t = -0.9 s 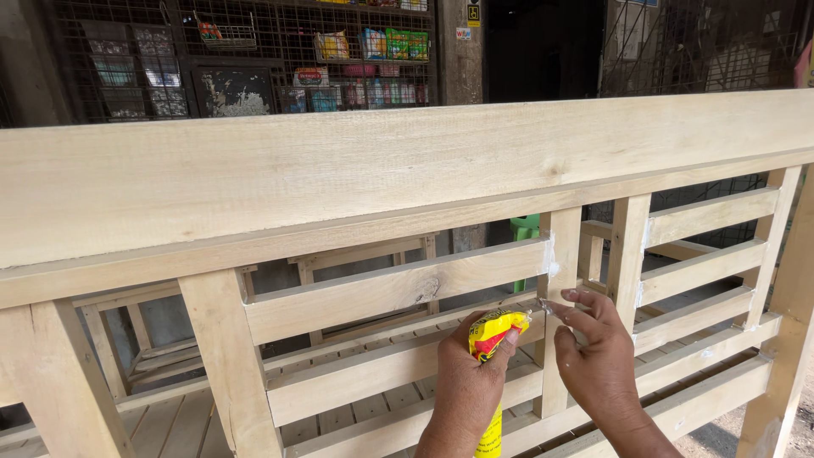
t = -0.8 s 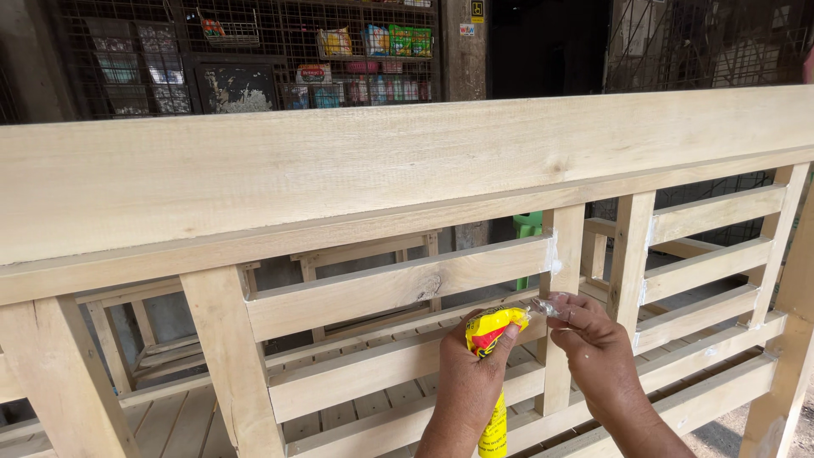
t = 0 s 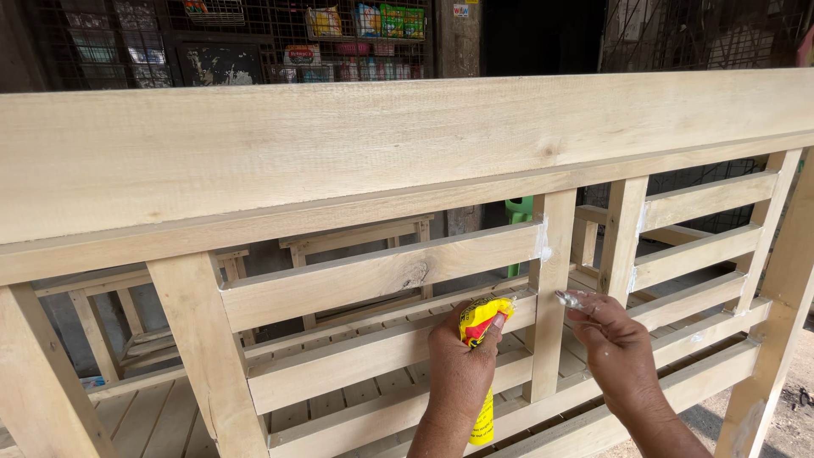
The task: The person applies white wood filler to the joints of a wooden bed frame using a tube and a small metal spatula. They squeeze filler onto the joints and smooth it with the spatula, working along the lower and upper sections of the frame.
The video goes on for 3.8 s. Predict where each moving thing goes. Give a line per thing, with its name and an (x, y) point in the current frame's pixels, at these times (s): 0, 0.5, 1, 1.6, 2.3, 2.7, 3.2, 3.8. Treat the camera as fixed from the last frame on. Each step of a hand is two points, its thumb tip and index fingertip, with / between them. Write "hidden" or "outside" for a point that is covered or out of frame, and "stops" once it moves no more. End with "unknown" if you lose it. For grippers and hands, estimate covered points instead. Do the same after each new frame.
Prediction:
yellow wood filler tube: (482, 350) (484, 356) (486, 358) (486, 363) stops
left hand: (505, 318)/(499, 310) (507, 325)/(503, 322) (510, 327)/(506, 322) (510, 331)/(506, 325) (513, 336)/(496, 333) (515, 334)/(507, 328) stops
right hand: (578, 326)/(564, 301) (563, 339)/(542, 298) (567, 348)/(550, 300) (560, 359)/(549, 308) (556, 358)/(546, 324) (547, 350)/(534, 331) (565, 354)/(548, 316) (564, 362)/(551, 311)

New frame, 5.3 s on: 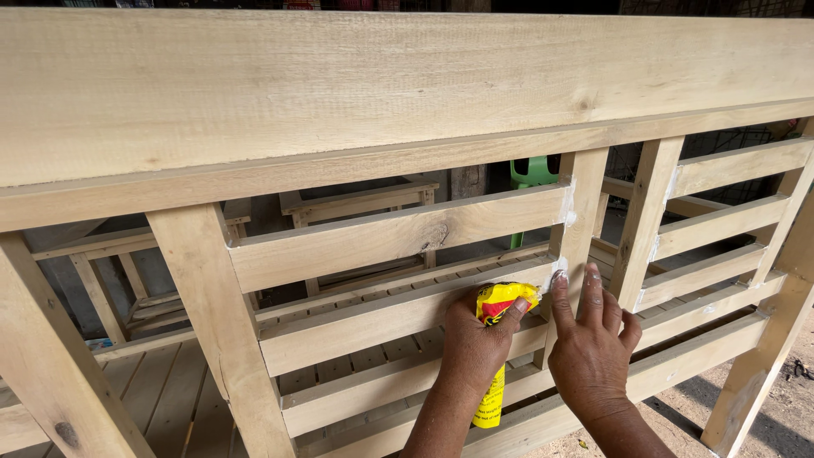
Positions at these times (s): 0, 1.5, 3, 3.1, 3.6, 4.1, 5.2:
yellow wood filler tube: (496, 335) (495, 335) (497, 350) (498, 352) (496, 358) stops
left hand: (524, 302)/(517, 302) (524, 301)/(519, 300) (528, 316)/(521, 315) (532, 319)/(523, 318) (527, 326)/(516, 324) stops
right hand: (570, 332)/(558, 280) (587, 341)/(550, 300) (530, 390)/(540, 346) (543, 371)/(533, 356) (560, 358)/(545, 338) (565, 372)/(556, 327) (562, 380)/(553, 344)

